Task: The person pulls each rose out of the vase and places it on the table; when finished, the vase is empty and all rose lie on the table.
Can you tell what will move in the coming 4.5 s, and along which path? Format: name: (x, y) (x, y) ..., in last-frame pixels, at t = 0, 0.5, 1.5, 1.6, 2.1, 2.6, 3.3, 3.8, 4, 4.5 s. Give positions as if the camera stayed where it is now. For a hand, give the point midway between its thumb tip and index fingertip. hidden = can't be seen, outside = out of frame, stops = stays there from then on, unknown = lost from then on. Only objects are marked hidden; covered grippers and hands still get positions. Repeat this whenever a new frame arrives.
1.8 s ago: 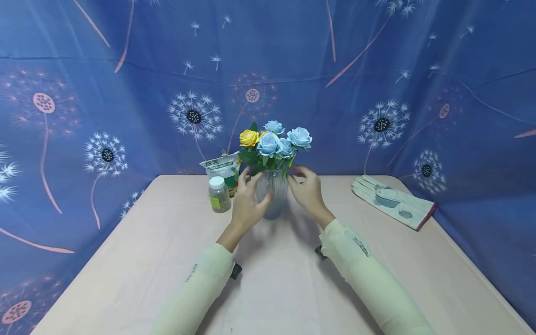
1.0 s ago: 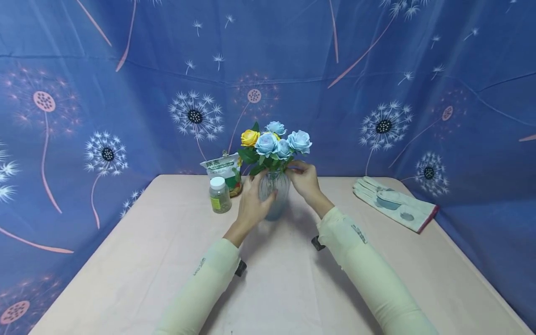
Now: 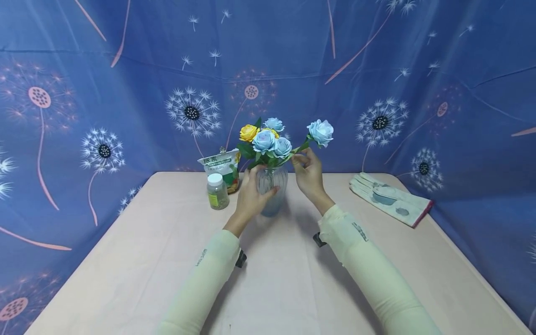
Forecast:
light blue rose: (315, 137) (316, 136) (335, 135) (334, 135) (343, 132) (343, 130) (361, 118) (404, 107) (405, 105) (370, 120)
right hand: (298, 157) (294, 156) (305, 149) (305, 148) (314, 143) (313, 142) (329, 134) (372, 122) (375, 125) (358, 148)

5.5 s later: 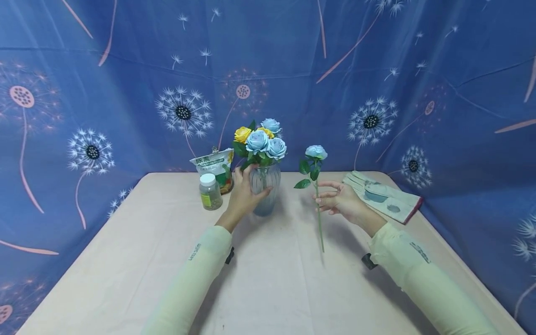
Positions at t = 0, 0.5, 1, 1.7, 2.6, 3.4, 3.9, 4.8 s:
light blue rose: (316, 171) (308, 186) (306, 195) (303, 200) stops
right hand: (323, 193) (320, 203) (316, 211) (315, 215) (316, 218) (307, 201) (283, 181) (267, 168)

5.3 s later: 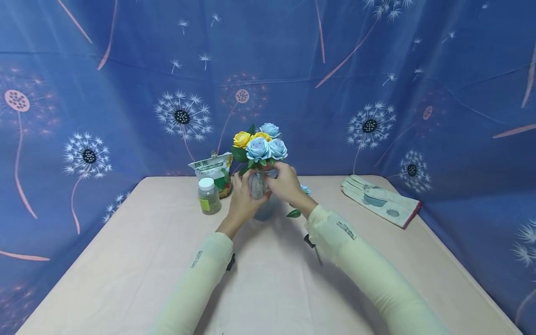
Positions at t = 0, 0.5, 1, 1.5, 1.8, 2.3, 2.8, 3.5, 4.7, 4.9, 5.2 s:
light blue rose: (258, 151) (261, 148) (261, 147) (266, 142) (269, 141) (271, 142) (278, 137) (272, 141) (325, 113) (334, 114) (335, 127)
right hand: (266, 171) (265, 171) (266, 169) (268, 162) (269, 158) (269, 165) (274, 158) (272, 163) (307, 141) (318, 143) (326, 157)

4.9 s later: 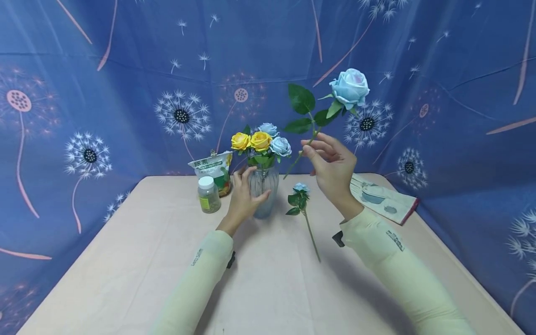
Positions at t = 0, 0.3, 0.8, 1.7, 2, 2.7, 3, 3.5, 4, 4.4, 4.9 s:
light blue rose: (331, 112) (332, 124) (332, 146) (333, 179) (333, 185) (331, 195) (329, 198) stops
right hand: (315, 140) (324, 154) (335, 173) (343, 201) (344, 205) (343, 213) (342, 214) (338, 217) stops

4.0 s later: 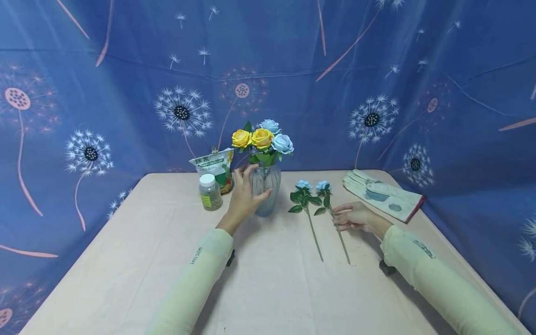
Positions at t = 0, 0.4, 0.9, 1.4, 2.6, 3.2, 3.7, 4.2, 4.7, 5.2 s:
light blue rose: (282, 145) (282, 145) (282, 145) (282, 145) (282, 145) (282, 145) (283, 143) (291, 136) (285, 132) (284, 144)
right hand: (340, 217) (341, 219) (343, 219) (340, 207) (286, 165) (278, 159) (280, 155) (286, 146) (281, 148) (278, 156)

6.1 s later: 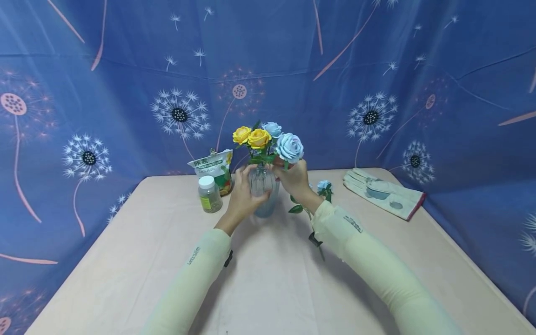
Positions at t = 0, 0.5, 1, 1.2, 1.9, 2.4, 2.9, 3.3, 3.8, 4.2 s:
light blue rose: (287, 151) (298, 129) (336, 104) (349, 100) (339, 122) (324, 163) (331, 182) (346, 188) (352, 196) (349, 201)
right hand: (274, 162) (282, 147) (313, 119) (326, 115) (333, 141) (328, 178) (341, 197) (352, 202) (360, 209) (358, 212)

